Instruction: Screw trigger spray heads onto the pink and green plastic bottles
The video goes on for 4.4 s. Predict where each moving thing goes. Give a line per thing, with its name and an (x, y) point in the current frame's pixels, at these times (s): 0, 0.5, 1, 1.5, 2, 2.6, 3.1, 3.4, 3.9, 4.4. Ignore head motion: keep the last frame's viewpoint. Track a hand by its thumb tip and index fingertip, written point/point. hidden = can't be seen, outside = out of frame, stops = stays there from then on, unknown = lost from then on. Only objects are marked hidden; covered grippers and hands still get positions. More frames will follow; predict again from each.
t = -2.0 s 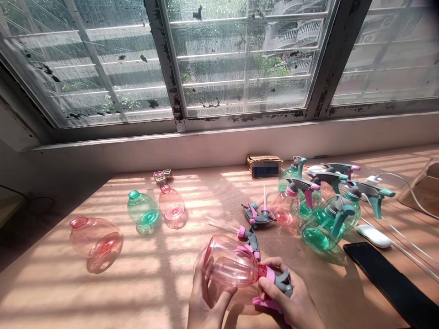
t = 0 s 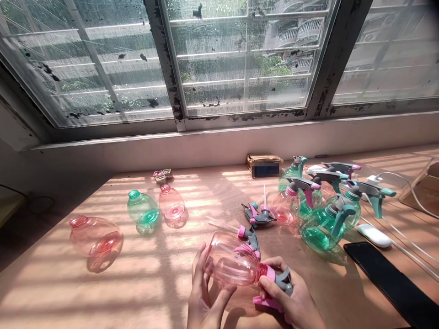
right hand: (261, 275)/(259, 270) (256, 280)/(259, 274) (256, 284)/(258, 274) (261, 277)/(260, 271) (262, 275)/(261, 270) (262, 274)/(260, 268) (257, 283)/(259, 275) (264, 275)/(261, 269) (262, 277)/(260, 270) (261, 278)/(259, 272)

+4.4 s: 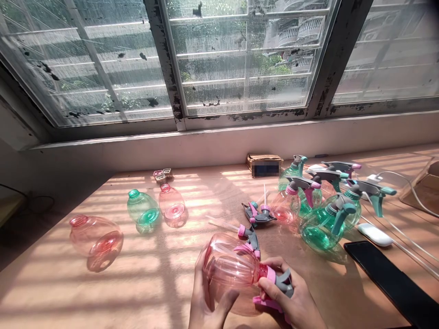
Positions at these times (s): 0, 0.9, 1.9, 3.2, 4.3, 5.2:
left hand: (231, 280)/(208, 246) (230, 277)/(209, 247) (229, 275)/(207, 245) (222, 268)/(208, 244) (230, 277)/(209, 247) (235, 280)/(210, 247)
right hand: (261, 277)/(259, 271) (262, 275)/(260, 271) (256, 283)/(258, 273) (256, 285)/(258, 275) (263, 273)/(261, 268) (262, 274)/(261, 269)

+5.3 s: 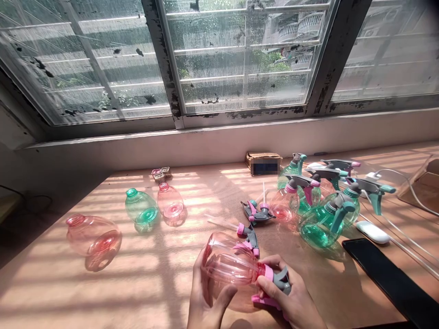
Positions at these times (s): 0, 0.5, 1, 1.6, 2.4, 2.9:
left hand: (229, 276)/(208, 246) (226, 275)/(208, 246) (222, 271)/(209, 244) (224, 271)/(207, 248) (215, 275)/(209, 249) (229, 282)/(207, 250)

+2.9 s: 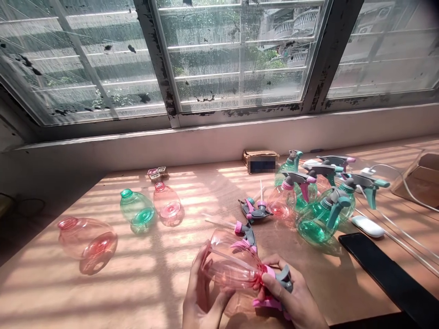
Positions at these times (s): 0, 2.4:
pink plastic bottle: (232, 261) (208, 285)
grey and pink trigger spray head: (281, 279) (265, 283)
right hand: (262, 272)/(259, 272) (254, 304)/(248, 263)

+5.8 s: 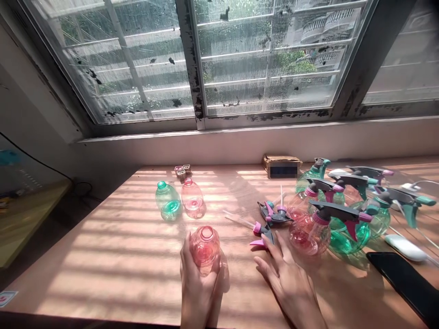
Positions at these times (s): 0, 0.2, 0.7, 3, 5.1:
pink plastic bottle: (205, 248) (209, 247) (204, 241) (231, 255) (240, 255)
grey and pink trigger spray head: (265, 235) (265, 241) (260, 255) (276, 270) (281, 273)
left hand: (216, 255)/(190, 233) (221, 254)/(193, 234) (208, 249)/(187, 237) (210, 251)/(213, 234) unknown
right hand: (261, 256)/(261, 239) (264, 253)/(264, 254) (259, 256)/(267, 243) (263, 266)/(262, 259) (265, 266)/(264, 259)

